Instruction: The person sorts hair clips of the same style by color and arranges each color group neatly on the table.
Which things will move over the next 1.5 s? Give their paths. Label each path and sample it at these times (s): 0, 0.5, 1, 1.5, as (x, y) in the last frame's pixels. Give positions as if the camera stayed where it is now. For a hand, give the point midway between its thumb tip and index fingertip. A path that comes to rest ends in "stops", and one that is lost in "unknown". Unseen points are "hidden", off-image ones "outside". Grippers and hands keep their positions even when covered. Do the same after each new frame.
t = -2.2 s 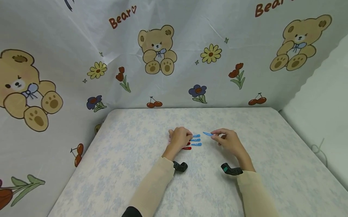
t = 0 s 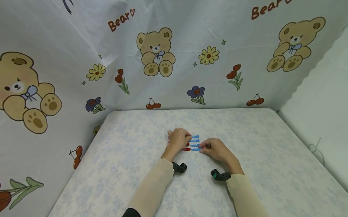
right hand: (202, 150) (202, 151) (202, 151) (204, 140)

